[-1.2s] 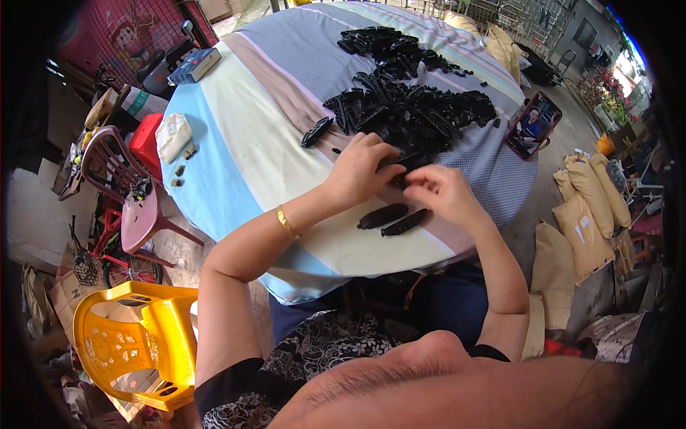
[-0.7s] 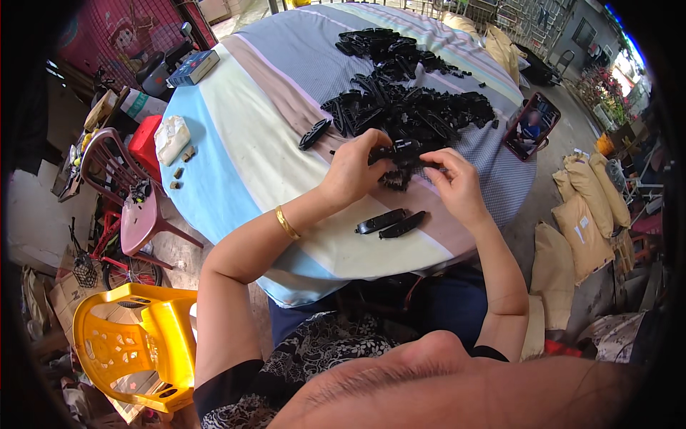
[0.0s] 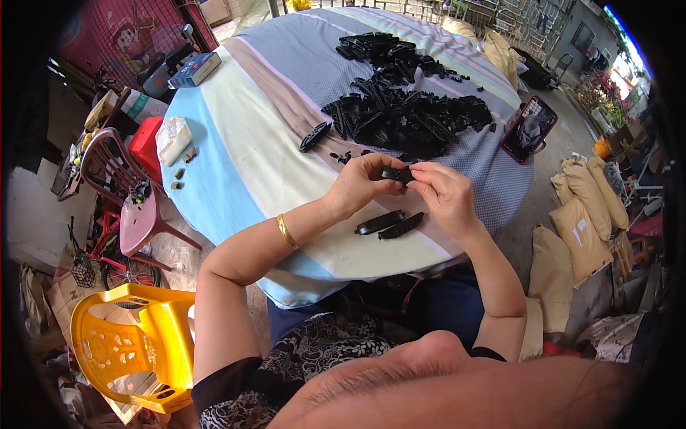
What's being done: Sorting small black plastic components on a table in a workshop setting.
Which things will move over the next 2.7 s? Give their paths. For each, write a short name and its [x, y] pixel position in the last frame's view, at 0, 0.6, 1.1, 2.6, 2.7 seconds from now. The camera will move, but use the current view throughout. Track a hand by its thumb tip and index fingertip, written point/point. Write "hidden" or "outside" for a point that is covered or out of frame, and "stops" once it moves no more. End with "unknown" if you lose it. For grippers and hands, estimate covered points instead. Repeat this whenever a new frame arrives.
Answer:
oblong black plastic shell: [397, 174] [392, 191] [393, 189] [384, 219] [384, 219]
oblong black plastic shell: [315, 136] [315, 136] [315, 136] [391, 183] [392, 185]
left hand: [397, 186]/[402, 168] [394, 167]/[405, 181] [397, 198]/[405, 191] [388, 186]/[391, 171] [390, 191]/[394, 177]
right hand: [411, 184]/[416, 174] [413, 190]/[411, 178] [414, 196]/[408, 188] [416, 179]/[417, 172] [414, 181]/[415, 174]

